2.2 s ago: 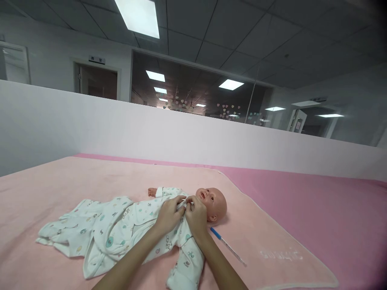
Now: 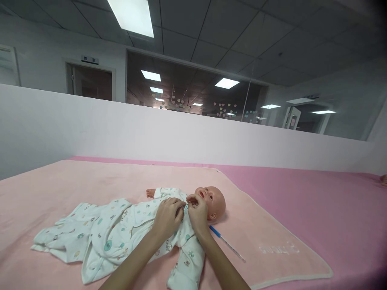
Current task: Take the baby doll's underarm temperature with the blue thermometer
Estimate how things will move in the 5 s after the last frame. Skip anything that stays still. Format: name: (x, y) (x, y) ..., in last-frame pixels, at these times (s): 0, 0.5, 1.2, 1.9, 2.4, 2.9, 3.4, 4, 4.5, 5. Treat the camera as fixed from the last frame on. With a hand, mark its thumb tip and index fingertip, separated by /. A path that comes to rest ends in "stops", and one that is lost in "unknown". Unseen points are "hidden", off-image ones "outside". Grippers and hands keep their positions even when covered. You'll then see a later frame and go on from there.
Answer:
left hand: (181, 207)/(188, 203) (181, 206)/(188, 205) (172, 212)/(174, 204) (171, 210)/(172, 210) (169, 209)/(174, 210) (169, 206)/(170, 211) (169, 202)/(170, 206) (155, 227)/(161, 219) (153, 225)/(159, 214) (154, 222)/(160, 211)
right hand: (192, 204)/(187, 200) (193, 205)/(185, 200) (179, 206)/(177, 208) (179, 205)/(176, 206) (178, 207)/(174, 206) (177, 206)/(174, 206) (175, 210)/(172, 207) (171, 211)/(166, 211) stops

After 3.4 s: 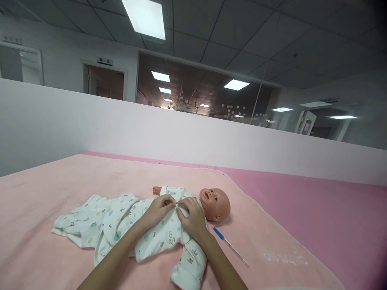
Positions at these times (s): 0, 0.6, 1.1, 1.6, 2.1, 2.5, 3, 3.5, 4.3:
left hand: (175, 201)/(176, 205) (162, 223)/(167, 216) (159, 221)/(165, 212) (160, 218)/(166, 209) (163, 221)/(172, 203) (162, 222)/(171, 207) (163, 222)/(169, 209) (164, 221)/(170, 211) (168, 216)/(170, 211)

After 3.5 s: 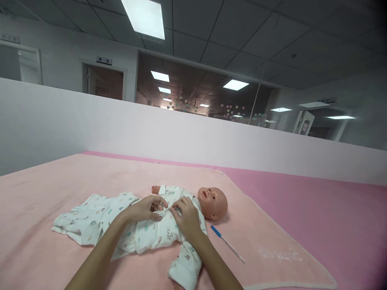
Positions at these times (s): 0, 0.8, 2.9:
left hand: (162, 218)/(168, 209) (166, 214)/(169, 209) (142, 275)/(133, 289)
right hand: (172, 208)/(172, 210) (173, 208)/(172, 210) (184, 252)/(182, 247)

